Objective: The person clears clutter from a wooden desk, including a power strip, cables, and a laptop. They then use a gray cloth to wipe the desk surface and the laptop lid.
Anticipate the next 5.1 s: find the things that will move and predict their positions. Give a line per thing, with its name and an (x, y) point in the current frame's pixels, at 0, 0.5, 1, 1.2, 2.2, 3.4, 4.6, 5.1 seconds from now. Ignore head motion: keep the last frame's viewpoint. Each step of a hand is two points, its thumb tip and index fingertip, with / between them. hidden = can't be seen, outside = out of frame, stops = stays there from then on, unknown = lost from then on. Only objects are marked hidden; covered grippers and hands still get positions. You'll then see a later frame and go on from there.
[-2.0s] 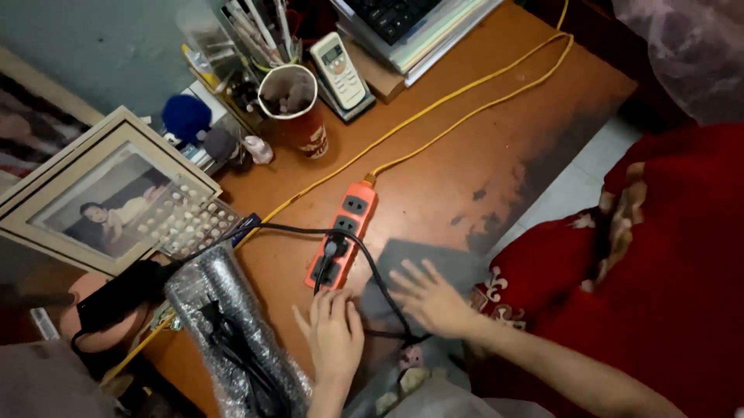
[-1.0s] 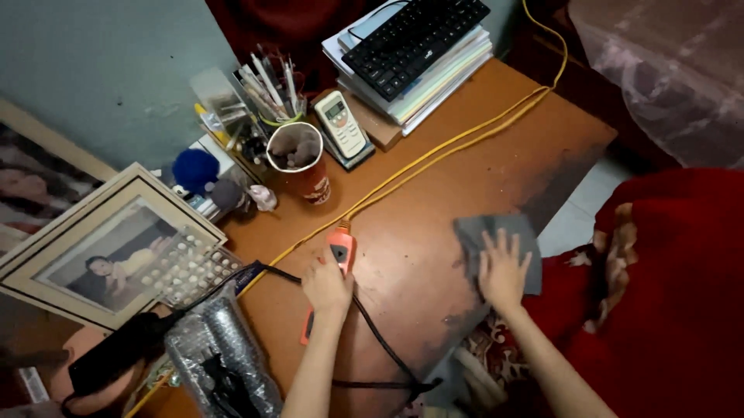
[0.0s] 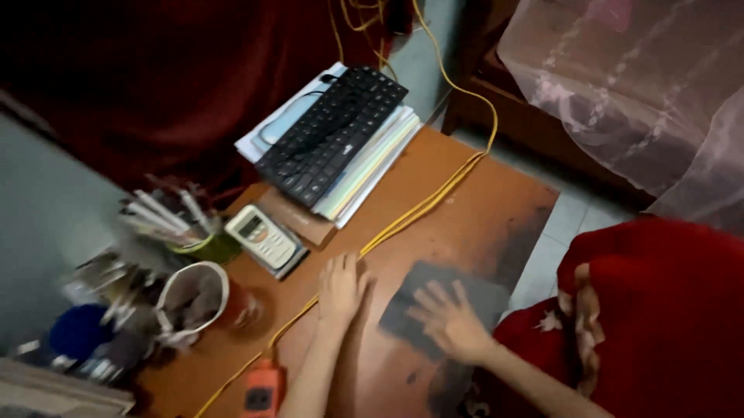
gray cloth: (442, 308) (523, 194) (449, 222) (521, 169) (394, 289) (474, 253) outside (365, 396)
orange power strip: (263, 392) (263, 392) (263, 392) (263, 392) (278, 396) outside (266, 417) outside
yellow power cord: (413, 215) (401, 205) (400, 199) (399, 199) (365, 214) stops
left hand: (369, 275)/(358, 257) (362, 233)/(351, 230) (359, 222)/(357, 222) (365, 231)/(360, 233) (273, 390)/(273, 383) (268, 417)/(265, 405) outside outside
right hand: (425, 331)/(408, 314) (508, 196)/(505, 179) (441, 241)/(423, 230) (493, 170)/(491, 156) (372, 315)/(364, 284) (442, 257)/(444, 232) outside/(356, 417) (344, 416)/(336, 386)

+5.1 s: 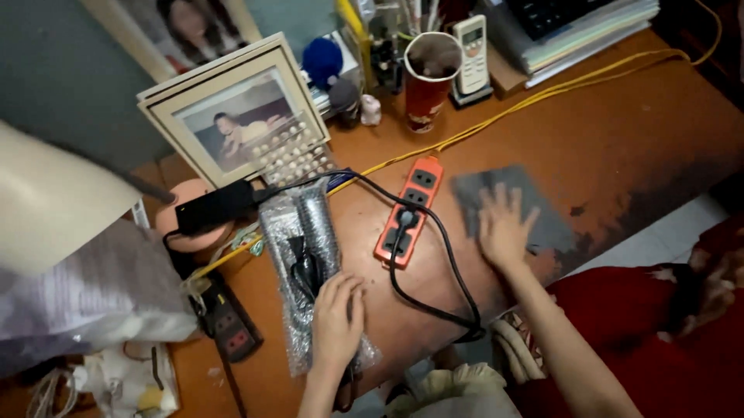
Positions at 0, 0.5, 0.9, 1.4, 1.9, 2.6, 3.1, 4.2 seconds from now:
gray cloth: (509, 209) (526, 236) (461, 272) (368, 293) (374, 337) outside outside outside
left hand: (356, 291)/(361, 282) (316, 346)/(312, 328) (351, 283)/(292, 262) (339, 282)/(291, 253) (311, 296)/(265, 279) outside outside outside
right hand: (484, 217)/(483, 196) (521, 255)/(505, 229) (478, 283)/(469, 266) (380, 316)/(358, 295) (402, 340)/(377, 337) outside outside outside

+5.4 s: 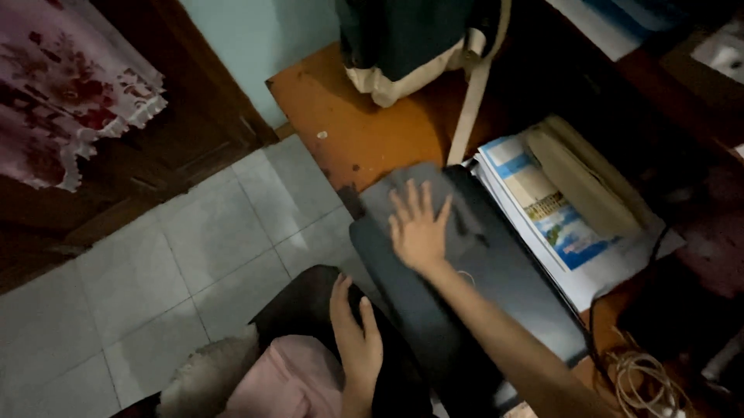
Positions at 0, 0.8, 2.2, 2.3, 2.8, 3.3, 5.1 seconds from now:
gray cloth: (424, 215) (428, 123) (316, 102) (323, 121) (359, 153) (401, 221) (506, 234)
left hand: (361, 295)/(348, 276) (370, 208)/(349, 193) (243, 204)/(235, 185) (247, 205)/(241, 185) (270, 222)/(271, 203) (335, 250)/(341, 236) (369, 290)/(365, 265)
right hand: (392, 221)/(394, 196) (408, 131)/(417, 116) (291, 118)/(285, 99) (298, 140)/(293, 118) (362, 170)/(349, 149) (399, 256)/(378, 230) (477, 244)/(485, 219)

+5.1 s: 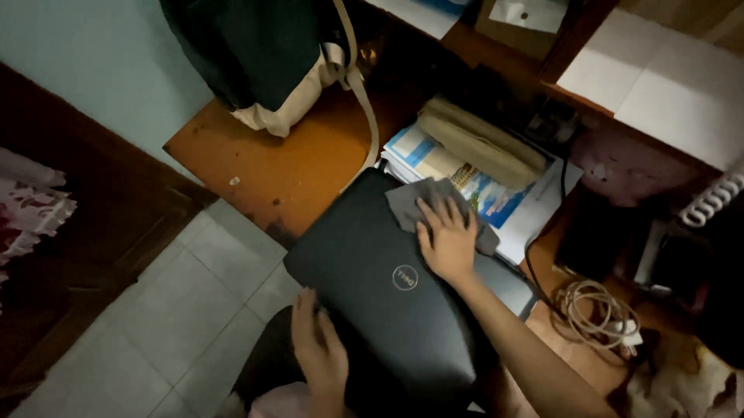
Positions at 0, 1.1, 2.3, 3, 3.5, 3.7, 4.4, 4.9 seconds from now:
gray cloth: (436, 211) (444, 328) outside outside outside outside outside outside
patterned tissue pack: (686, 377) (686, 377) (686, 377) (679, 382) (642, 360) (619, 357) (568, 329) (608, 355)
left hand: (321, 314)/(310, 291) (383, 363)/(377, 330) (471, 358)/(457, 315) outside/(667, 392) outside/(648, 400) outside/(626, 394) outside/(581, 367) outside/(647, 402)
right hand: (414, 230)/(413, 204) (432, 345)/(422, 317) outside/(538, 399) outside outside (643, 394)/(656, 374) outside/(645, 407) outside

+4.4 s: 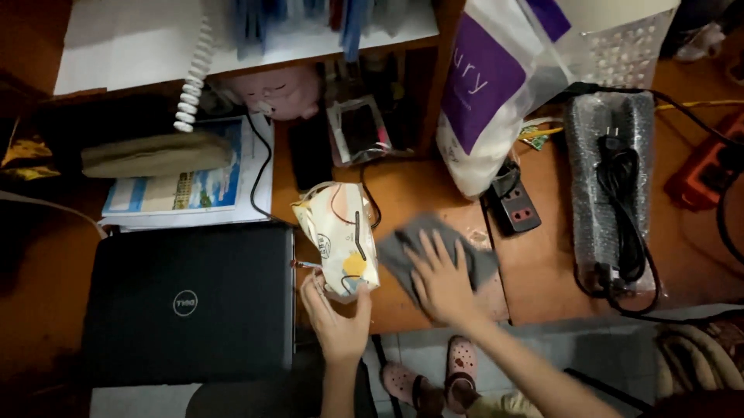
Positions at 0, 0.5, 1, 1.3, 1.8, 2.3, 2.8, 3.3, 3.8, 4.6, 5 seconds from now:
gray cloth: (437, 258) (460, 256) (539, 272) (547, 279) (611, 176) (546, 186) (536, 162) (524, 224) (520, 184) (515, 273) (515, 273)
patterned tissue pack: (339, 238) (379, 229) (404, 187) (416, 188) (410, 192) (410, 192) (410, 192) (410, 192) (410, 192) (410, 192) (408, 225)
plastic packet with pink sticker: (359, 129) (359, 129) (359, 129) (359, 129) (359, 129) (359, 129) (359, 129) (359, 129) (346, 115) (357, 162) (305, 193)
left hand: (362, 287)/(318, 271) (405, 272)/(370, 253) (435, 229)/(405, 207) (450, 227)/(407, 200) (477, 237)/(452, 207) (479, 250)/(459, 225) (428, 275)/(418, 252) (360, 226)/(361, 211) (344, 144)/(326, 139) (328, 185)/(323, 175) (289, 230)/(281, 222)
right hand: (412, 274)/(405, 247) (430, 271)/(419, 245) (526, 293)/(515, 262) (542, 299)/(522, 280) (605, 201)/(598, 174) (542, 216)/(539, 176) (534, 186)/(528, 159) (526, 255)/(527, 218) (524, 205)/(527, 181) (472, 185)/(459, 168) (413, 266)/(413, 202)

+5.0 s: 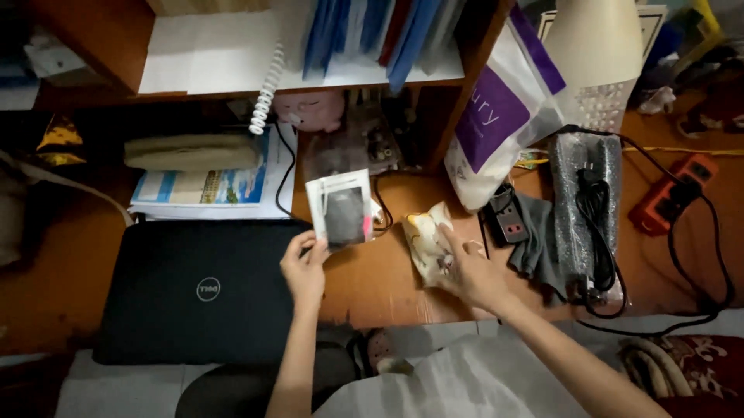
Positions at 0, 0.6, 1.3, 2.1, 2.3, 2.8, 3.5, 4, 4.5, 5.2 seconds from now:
patterned tissue pack: (432, 244) (425, 223) (418, 218) stops
plastic packet with pink sticker: (342, 209) (370, 265) (417, 279) (425, 295) (422, 296) (423, 300) (425, 293) (426, 319) (330, 207) (335, 186)
left hand: (322, 242)/(315, 234) (339, 286)/(336, 273) (379, 288)/(381, 270) (387, 289)/(389, 279) (380, 289)/(383, 279) (378, 288)/(381, 280) (379, 283)/(383, 275) (411, 308)/(398, 286) (323, 202)/(313, 204) (318, 176)/(310, 180)
right hand: (438, 282)/(442, 224) (427, 222)/(430, 195) (436, 234)/(438, 228) (444, 238)/(445, 249) (449, 232)/(440, 236) (453, 244)/(439, 243) (463, 236)/(452, 227) (431, 256)/(430, 240) (438, 219)/(436, 206) (483, 250)/(475, 243)

